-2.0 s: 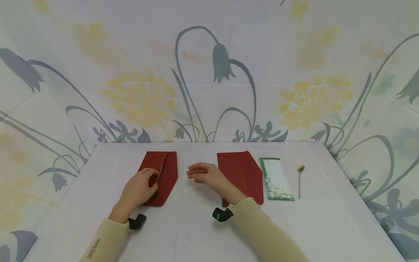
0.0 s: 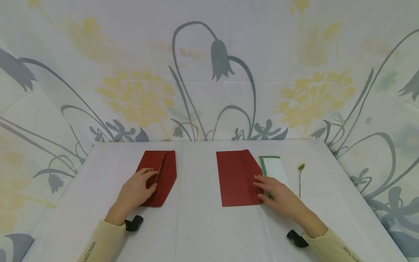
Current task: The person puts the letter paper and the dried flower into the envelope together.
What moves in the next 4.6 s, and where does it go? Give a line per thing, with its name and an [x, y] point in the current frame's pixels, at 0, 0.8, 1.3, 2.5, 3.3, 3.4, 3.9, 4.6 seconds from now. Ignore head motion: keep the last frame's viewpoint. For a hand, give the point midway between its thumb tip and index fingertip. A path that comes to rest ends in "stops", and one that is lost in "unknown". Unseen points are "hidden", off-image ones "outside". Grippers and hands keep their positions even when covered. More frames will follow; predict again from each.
left hand: [159, 178] [173, 173] [203, 178] [245, 195] [243, 192] [242, 191] [240, 189] [239, 189]

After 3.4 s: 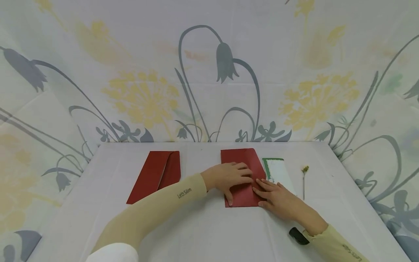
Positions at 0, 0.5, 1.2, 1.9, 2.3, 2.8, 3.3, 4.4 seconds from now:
white letter paper with green floral border: [280, 178] [280, 178] [280, 178] [280, 178] [280, 178] [280, 180] [282, 180] [278, 167]
right hand: [258, 196] [258, 196] [260, 192] [287, 175] [283, 178] [284, 177] [288, 176] [291, 165]

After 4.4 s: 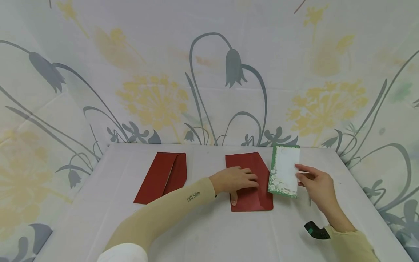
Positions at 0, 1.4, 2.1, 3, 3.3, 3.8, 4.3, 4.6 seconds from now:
white letter paper with green floral border: [284, 171] [268, 182] [262, 183] [259, 182] stops
right hand: [297, 169] [277, 178] [270, 180] [264, 179] [263, 179] [261, 179] stops

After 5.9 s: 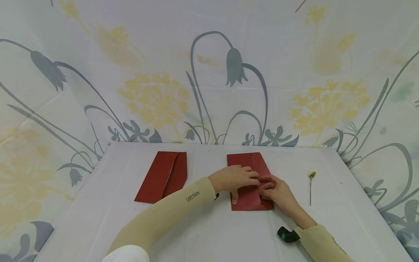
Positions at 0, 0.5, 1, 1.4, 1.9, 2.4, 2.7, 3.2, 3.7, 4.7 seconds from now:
right hand: [261, 184] [261, 183] [274, 180] [288, 176] [302, 176] [308, 179] [308, 181] [308, 182] [313, 181] [308, 183]

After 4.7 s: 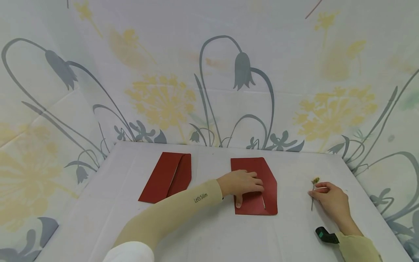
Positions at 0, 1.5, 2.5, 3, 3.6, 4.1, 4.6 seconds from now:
dried flower with thin stem: [313, 193] [309, 192] [302, 190] [302, 190] [300, 192] [302, 189] [301, 186]
right hand: [313, 189] [309, 188] [303, 188] [302, 190] [302, 193] [304, 191] [299, 188]

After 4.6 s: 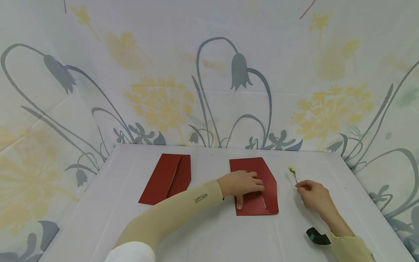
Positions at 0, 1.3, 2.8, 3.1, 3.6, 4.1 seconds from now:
dried flower with thin stem: [297, 183] [269, 182] [262, 185] [262, 185] [260, 183] hidden
right hand: [299, 186] [270, 183] [265, 186] [266, 180] [263, 178] unknown

